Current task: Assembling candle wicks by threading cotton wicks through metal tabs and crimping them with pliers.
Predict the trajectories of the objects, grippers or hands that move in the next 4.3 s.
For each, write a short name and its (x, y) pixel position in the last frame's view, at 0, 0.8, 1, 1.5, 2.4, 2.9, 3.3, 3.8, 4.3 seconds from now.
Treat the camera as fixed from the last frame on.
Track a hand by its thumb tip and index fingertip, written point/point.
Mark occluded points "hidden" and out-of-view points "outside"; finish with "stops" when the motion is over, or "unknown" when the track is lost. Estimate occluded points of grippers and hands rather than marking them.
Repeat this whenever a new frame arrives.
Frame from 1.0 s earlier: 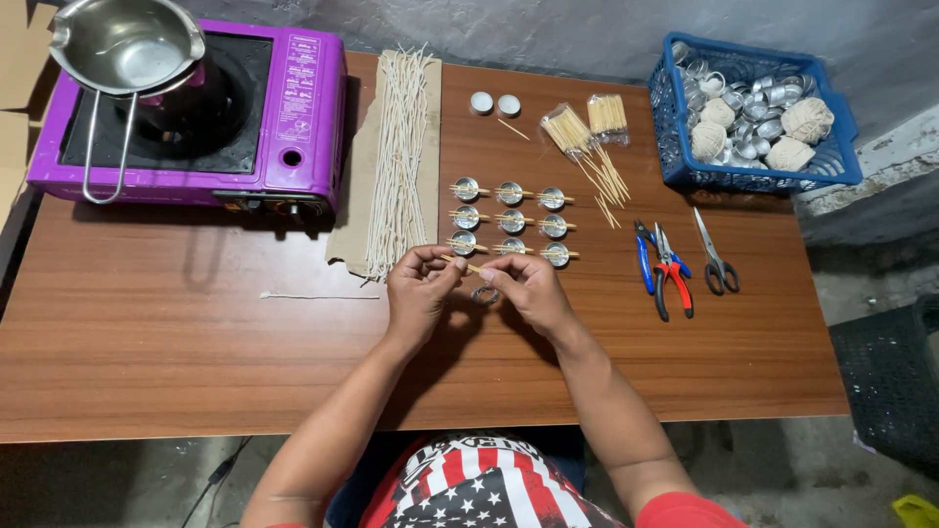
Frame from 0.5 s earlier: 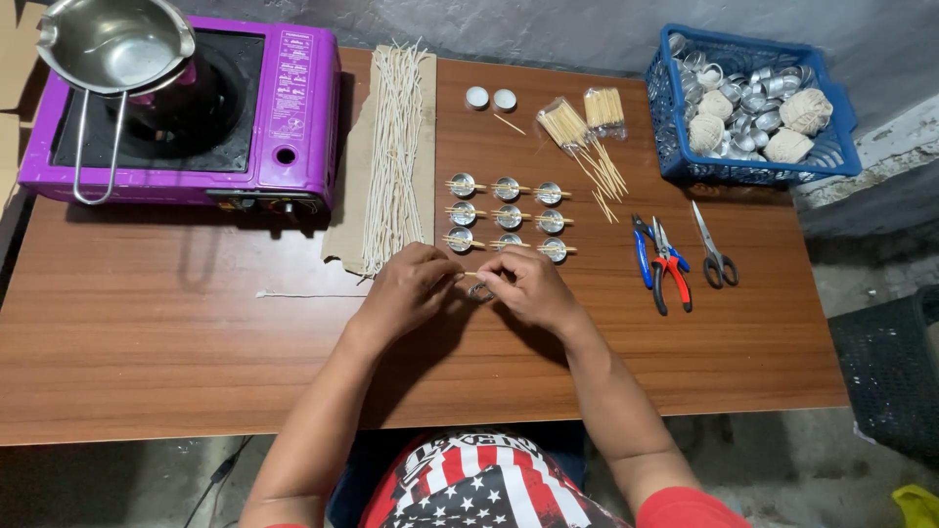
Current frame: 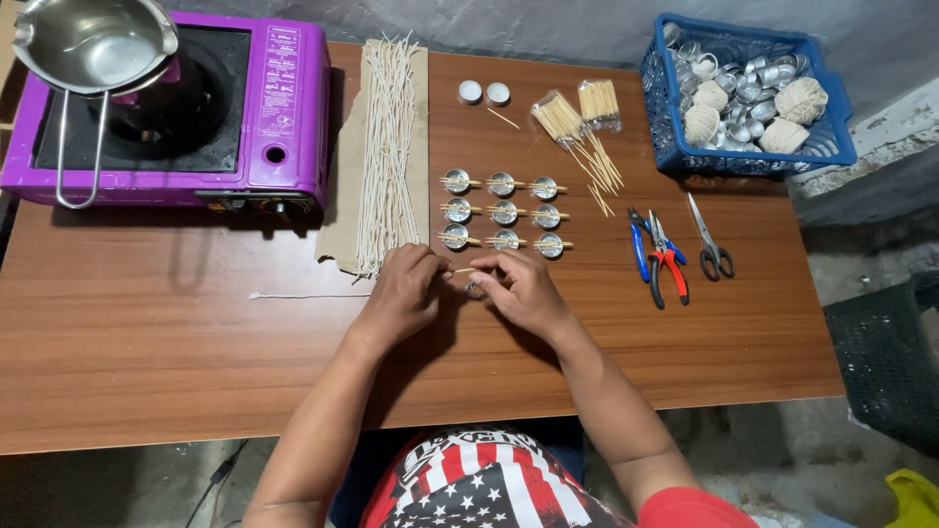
thin wooden sticks (wick holder): (461, 271) (462, 274) (459, 269) (463, 273) (469, 275) (464, 280) (465, 281) (469, 302) hidden
left hand: (443, 280)/(444, 273) (453, 278)/(452, 275) (449, 276)/(448, 273) (451, 279)/(450, 277) (458, 281)/(459, 278) (455, 281)/(457, 280) (455, 280)/(456, 282) (464, 298)/(459, 299) (458, 299)/(451, 301)
right hand: (474, 276)/(471, 267) (466, 285)/(466, 284) (477, 276)/(470, 275) (475, 274)/(469, 260) (461, 281)/(480, 274) (463, 292)/(468, 281) (465, 288)/(463, 279) (473, 304)/(469, 298) (468, 298)/(472, 297)

